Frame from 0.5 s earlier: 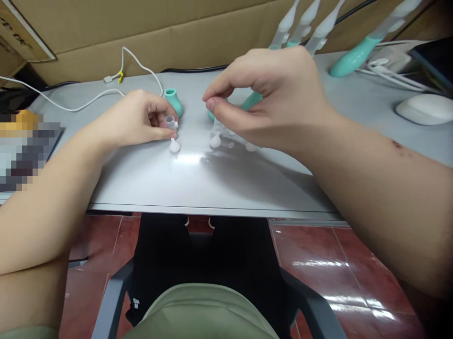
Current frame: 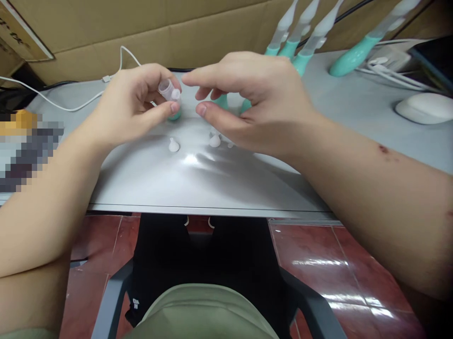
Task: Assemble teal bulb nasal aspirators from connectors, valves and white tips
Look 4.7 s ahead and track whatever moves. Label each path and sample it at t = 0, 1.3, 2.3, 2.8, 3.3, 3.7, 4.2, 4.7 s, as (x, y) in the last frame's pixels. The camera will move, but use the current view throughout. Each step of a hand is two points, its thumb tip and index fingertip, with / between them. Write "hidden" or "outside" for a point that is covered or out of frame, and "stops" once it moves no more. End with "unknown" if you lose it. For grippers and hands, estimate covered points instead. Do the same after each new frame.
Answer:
teal rubber bulb: (174, 113) (172, 98) (167, 102) (168, 109) (170, 114) (169, 111) (170, 111) (173, 115)
clear plastic connector tube: (169, 91) (202, 87) (198, 91) (198, 102) (198, 111) (199, 108) (199, 108) (200, 113)
left hand: (188, 120)/(181, 100) (183, 94)/(173, 90) (192, 109)/(182, 103) (196, 119)/(187, 107) (191, 125)/(189, 111) (193, 123)/(190, 106) (189, 124)/(190, 106) (192, 127)/(192, 114)
right hand: (197, 106)/(174, 87) (200, 94)/(197, 73) (196, 108)/(211, 88) (197, 114)/(205, 101) (194, 125)/(199, 110) (195, 122)/(198, 111) (196, 121)/(199, 112) (200, 124)/(202, 117)

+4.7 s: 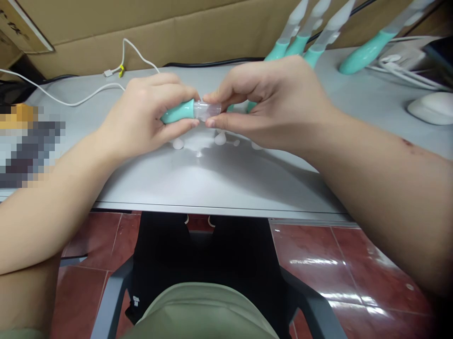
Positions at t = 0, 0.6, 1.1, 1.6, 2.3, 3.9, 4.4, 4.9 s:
teal rubber bulb: (178, 112) (177, 111) (156, 76) (171, 93) (156, 107) (167, 109) (163, 111) (144, 79)
clear plastic connector tube: (207, 110) (206, 109) (186, 63) (192, 85) (186, 99) (194, 105) (191, 107) (168, 65)
white nozzle tip: (178, 143) (178, 143) (178, 143) (187, 126) (207, 88) (210, 101) (207, 102) (182, 39)
left hand: (199, 126)/(198, 111) (205, 126)/(199, 108) (187, 82)/(184, 75) (195, 107)/(183, 90) (192, 127)/(182, 100) (193, 128)/(192, 106) (199, 122)/(192, 107) (179, 84)/(172, 71)

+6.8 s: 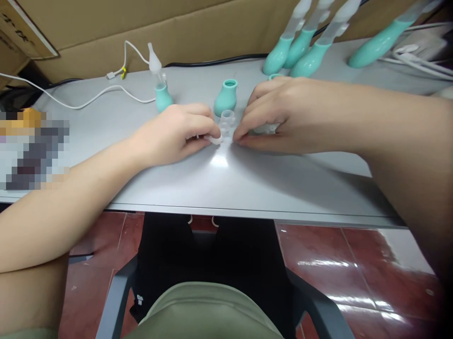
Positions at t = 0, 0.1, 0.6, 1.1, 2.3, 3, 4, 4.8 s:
white nozzle tip: (216, 138) (214, 136) (209, 109) (205, 99) (218, 99) (217, 101) (222, 106) (227, 108)
small translucent valve: (234, 139) (234, 139) (239, 124) (237, 101) (230, 96) (228, 98) hidden hidden
left hand: (209, 137)/(217, 141) (209, 136)/(213, 140) (217, 123)/(197, 115) (200, 109)/(185, 113) (208, 108)/(196, 113) (211, 112)/(197, 112) (229, 120)/(219, 105) (219, 132)/(221, 106)
right hand: (239, 142)/(231, 144) (240, 142)/(231, 144) (241, 120)/(239, 117) (237, 99)/(240, 89) (224, 94)/(227, 89) (216, 107)/(225, 96) (222, 111)/(228, 96) (221, 117)/(232, 102)

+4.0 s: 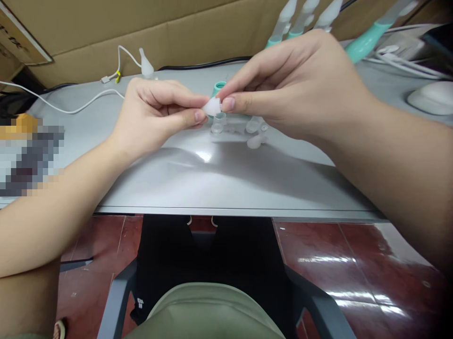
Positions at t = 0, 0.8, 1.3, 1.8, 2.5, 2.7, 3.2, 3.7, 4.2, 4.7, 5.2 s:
white nozzle tip: (212, 107) (216, 109) (204, 120) (205, 128) (206, 138) stops
clear plastic connector tube: (219, 123) (219, 123) (219, 123) (219, 123) (216, 110) (191, 87) (183, 90) (209, 102) (212, 105) stops
small translucent valve cap: hidden hidden hidden hidden (236, 124) (233, 103) (239, 84) (231, 91) (232, 95) (229, 101) (228, 105)
left hand: (219, 121)/(210, 107) (210, 133)/(211, 108) (207, 123)/(207, 121) (214, 137)/(230, 110) (224, 103)/(211, 109) (194, 72)/(186, 79) (186, 73)/(176, 78) (229, 78)/(215, 85) (226, 83)/(224, 78) (223, 95)/(224, 83) (228, 92)/(230, 76)
right hand: (213, 113)/(217, 98) (210, 118)/(221, 103) (239, 109)/(238, 112) (240, 126)/(241, 130) (240, 126)/(240, 131) (234, 106)/(235, 106) (230, 94)/(240, 84) (223, 100)/(233, 89) (224, 107)/(235, 92) (221, 113)/(235, 100) (228, 115)/(226, 85)

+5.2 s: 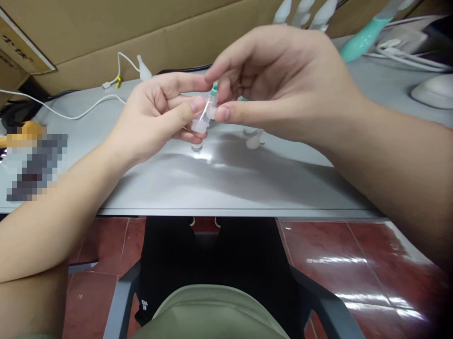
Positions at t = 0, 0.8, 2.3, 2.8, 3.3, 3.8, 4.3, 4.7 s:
clear plastic connector tube: (204, 113) (208, 116) (213, 103) (211, 112) (216, 71) (213, 85) (209, 64) (208, 84)
small translucent valve cap: (212, 113) hidden (212, 103) (212, 95) (211, 90) (211, 87) (211, 65) (211, 83)
teal rubber bulb: (214, 90) (214, 90) (214, 90) (214, 90) (214, 90) (214, 90) (179, 94) (174, 99)
left hand: (212, 101)/(214, 86) (215, 113)/(216, 106) (221, 121)/(213, 97) (208, 134)/(206, 108) (186, 127)/(193, 108) (182, 128)/(185, 110) (185, 120)/(181, 82) (183, 121)/(183, 88)
right hand: (210, 124)/(207, 96) (215, 118)/(212, 116) (221, 105)/(211, 97) (214, 114)/(205, 102) (216, 80)/(206, 67) (207, 100)/(194, 85) (185, 91)/(182, 53) (187, 109)/(185, 75)

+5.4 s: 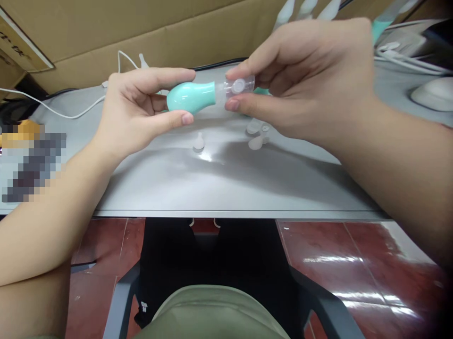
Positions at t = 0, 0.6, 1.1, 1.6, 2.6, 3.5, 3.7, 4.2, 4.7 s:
clear plastic connector tube: (235, 89) (237, 94) (238, 95) (239, 96) (234, 100) (234, 98) (233, 97) (225, 91) (198, 72)
small translucent valve cap: (239, 86) (240, 92) (241, 93) (240, 93) (235, 95) (233, 93) (232, 91) hidden hidden
teal rubber bulb: (191, 97) (193, 102) (195, 103) (195, 103) (191, 107) (191, 108) (189, 108) (195, 125) (180, 112)
left hand: (192, 136)/(192, 77) (196, 141)/(196, 81) (197, 145)/(206, 80) (201, 139)/(207, 81) (226, 125)/(216, 106) (230, 122)/(221, 99) (226, 128)/(215, 100) (214, 110)/(213, 115) (203, 83)/(189, 96)
right hand: (222, 106)/(228, 88) (220, 117)/(228, 93) (219, 125)/(231, 94) (219, 129)/(231, 97) (209, 139)/(237, 111) (217, 133)/(237, 104) (211, 136)/(233, 103) (224, 94)/(219, 86) (208, 143)/(212, 137)

